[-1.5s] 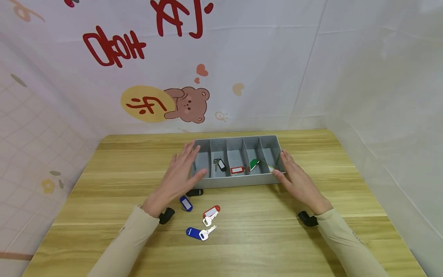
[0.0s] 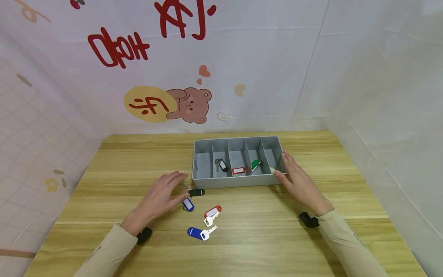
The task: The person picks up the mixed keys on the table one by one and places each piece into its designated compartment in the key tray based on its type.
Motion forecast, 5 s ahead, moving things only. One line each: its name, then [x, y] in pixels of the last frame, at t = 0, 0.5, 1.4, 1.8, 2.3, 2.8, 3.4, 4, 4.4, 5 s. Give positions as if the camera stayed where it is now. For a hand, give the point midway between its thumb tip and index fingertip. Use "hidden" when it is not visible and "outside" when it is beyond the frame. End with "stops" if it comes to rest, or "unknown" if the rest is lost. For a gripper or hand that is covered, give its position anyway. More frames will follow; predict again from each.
key with black tag: [196, 192] [196, 192] [195, 192] [193, 191] [184, 189] [185, 183] [199, 177] [218, 168] [222, 165] [223, 167]
left hand: [187, 186] [186, 192] [186, 195] [184, 192] [181, 187] [180, 181] [196, 174] [217, 163] [222, 158] [223, 161]

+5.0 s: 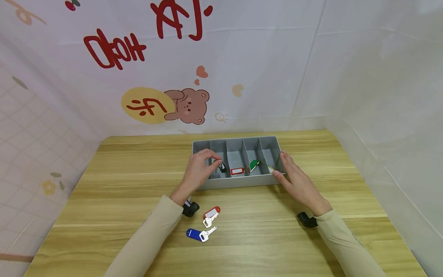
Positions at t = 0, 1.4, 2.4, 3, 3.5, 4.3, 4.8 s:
left hand: [221, 161] [222, 162] [211, 185] [210, 204] [209, 215] [209, 219] [207, 220]

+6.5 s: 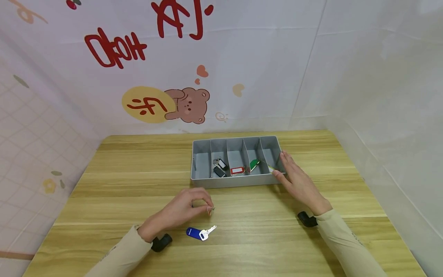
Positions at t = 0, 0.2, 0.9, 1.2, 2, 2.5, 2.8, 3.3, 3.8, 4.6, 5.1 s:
key with red tag: [210, 212] [213, 210] [222, 192] [228, 185] [244, 168] [243, 167] [241, 167] [238, 167] stops
left hand: [212, 211] [215, 207] [224, 191] [231, 183] [248, 160] [245, 156] [243, 157] [240, 158] [242, 151] [217, 162] [194, 169]

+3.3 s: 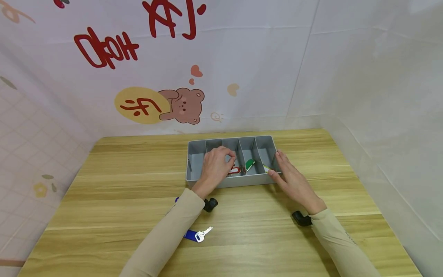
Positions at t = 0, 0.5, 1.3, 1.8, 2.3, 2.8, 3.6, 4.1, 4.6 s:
left hand: [236, 158] [238, 152] [212, 163] [188, 171] [176, 178] [173, 182] [170, 184] [173, 183] [188, 183]

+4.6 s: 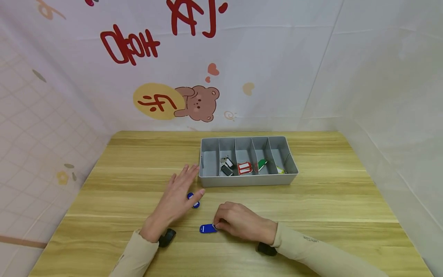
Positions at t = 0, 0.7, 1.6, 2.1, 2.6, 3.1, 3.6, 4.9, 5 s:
silver key with blue tag: [209, 229] [226, 206] [221, 172] [215, 165] [213, 166] [213, 169] [211, 174] stops
right hand: [216, 228] [222, 203] [218, 166] [212, 159] [210, 160] [210, 160] [220, 159] [280, 164] [281, 164]

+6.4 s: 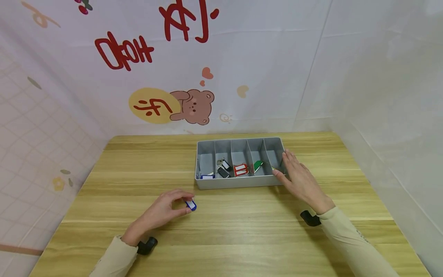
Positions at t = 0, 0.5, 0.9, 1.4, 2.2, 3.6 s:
key with blue tag and white label: [190, 204] [191, 205] [192, 206] [193, 204] [189, 205] [200, 178]
left hand: [193, 205] [193, 208] [193, 209] [192, 209] [188, 201] [196, 173]

